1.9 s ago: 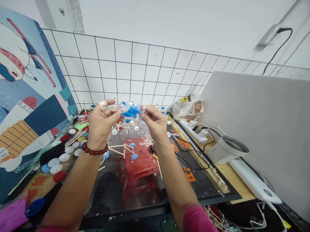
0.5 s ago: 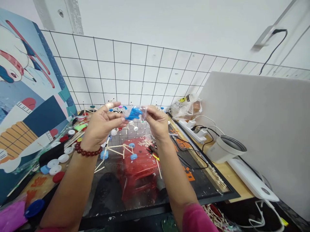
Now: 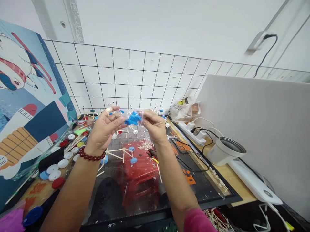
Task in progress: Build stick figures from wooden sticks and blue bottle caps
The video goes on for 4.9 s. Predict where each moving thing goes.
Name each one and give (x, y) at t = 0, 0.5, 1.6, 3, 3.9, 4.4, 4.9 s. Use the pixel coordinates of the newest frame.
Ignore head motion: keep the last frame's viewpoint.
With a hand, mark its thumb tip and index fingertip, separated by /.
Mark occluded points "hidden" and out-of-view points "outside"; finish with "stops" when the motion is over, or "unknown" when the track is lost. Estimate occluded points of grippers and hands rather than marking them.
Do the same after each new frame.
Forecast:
blue clay lump: (134, 119) (129, 123) (155, 109) (130, 160) (41, 183) (35, 178) (120, 171)
blue clay piece: hidden hidden hidden hidden (153, 140) (148, 139) (126, 170)
clear plastic wrapper: (133, 117) (126, 120) (70, 142) hidden hidden hidden hidden
left hand: (127, 117)/(120, 108) (130, 120)/(124, 119) (59, 120)/(71, 132) (135, 162)/(132, 154) (46, 180)/(41, 180) (32, 176)/(42, 165) (123, 176)/(120, 167)
right hand: (137, 119)/(137, 114) (130, 127)/(126, 120) (156, 109)/(154, 101) (135, 159)/(132, 159) (151, 141)/(150, 137) (148, 143)/(147, 136) (125, 174)/(121, 169)

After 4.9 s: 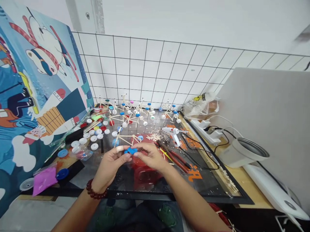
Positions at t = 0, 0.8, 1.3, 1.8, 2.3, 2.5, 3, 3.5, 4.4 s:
blue clay lump: (130, 151) (89, 158) (67, 154) hidden hidden hidden hidden hidden hidden
blue clay piece: (135, 151) (146, 140) (147, 140) (144, 147) (147, 146) (144, 147) (139, 149) (137, 152) (133, 157)
small clear zip bag: (85, 155) (86, 155) (86, 155) (137, 155) (139, 150) (134, 154) (133, 158) stops
left hand: (132, 154)/(130, 148) (94, 154)/(92, 148) (76, 151)/(75, 153) (129, 154)/(132, 157) (138, 157)/(140, 153) (141, 160)/(135, 140) (140, 161)/(140, 155) (139, 159)/(138, 155) (138, 161)/(137, 160)
right hand: (134, 154)/(130, 149) (142, 142)/(141, 139) (143, 142)/(143, 139) (137, 155)/(139, 151) (144, 149)/(143, 149) (140, 151)/(140, 151) (134, 156)/(136, 147) (135, 157)/(133, 152) (136, 159)/(133, 156)

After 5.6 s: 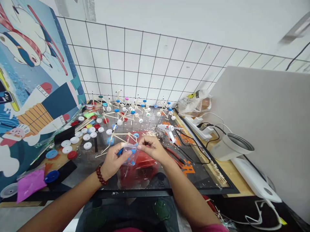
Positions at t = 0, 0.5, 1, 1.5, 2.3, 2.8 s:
blue clay lump: (120, 152) (118, 149) (121, 151) (121, 151) (121, 151) (104, 153)
blue clay piece: (133, 151) (130, 153) (137, 143) (144, 137) (132, 159) (121, 160)
small clear zip bag: (130, 157) (129, 155) (135, 142) (141, 139) (131, 162) (121, 161)
left hand: (132, 151)/(134, 148) (130, 148)/(128, 149) (133, 149)/(131, 152) (123, 143)/(122, 151) (133, 151)/(129, 155) (119, 156)/(115, 159)
right hand: (136, 145)/(140, 148) (131, 148)/(135, 150) (140, 137)/(142, 141) (147, 132)/(149, 136) (130, 153)/(134, 157) (133, 155)/(136, 158)

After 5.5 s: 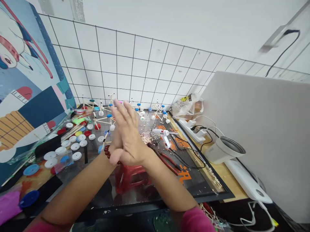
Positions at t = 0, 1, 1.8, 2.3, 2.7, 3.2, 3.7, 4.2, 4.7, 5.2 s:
blue clay lump: hidden hidden hidden (135, 134) (130, 128) (140, 117) stops
left hand: (126, 112)/(146, 104) (122, 109)/(139, 101) (134, 114)/(148, 112) (135, 119)/(147, 117) (126, 105)/(140, 113) (137, 121)/(140, 114) (136, 120)/(138, 117) (137, 116)/(138, 113) (140, 119)/(137, 123) (130, 110)/(139, 114)
right hand: (113, 152)/(117, 102) (115, 133)/(120, 103) (130, 117)/(128, 103) (136, 115)/(130, 102) (131, 132)/(126, 127) (139, 120)/(141, 115) (137, 121)/(138, 116) (137, 119)/(135, 116) (136, 121)/(131, 117) (136, 120)/(135, 113)

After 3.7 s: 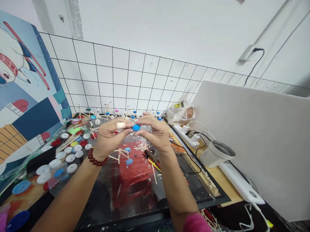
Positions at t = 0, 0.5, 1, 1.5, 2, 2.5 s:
left hand: (133, 130)/(135, 127) (134, 126)/(135, 123) (137, 129)/(134, 133) (127, 121)/(136, 124) (133, 131)/(137, 132) (136, 125)/(135, 123)
right hand: (134, 131)/(135, 126) (134, 129)/(132, 126) (133, 131)/(128, 127) (134, 129)/(132, 123) (129, 139)/(129, 128) (136, 126)/(133, 121)

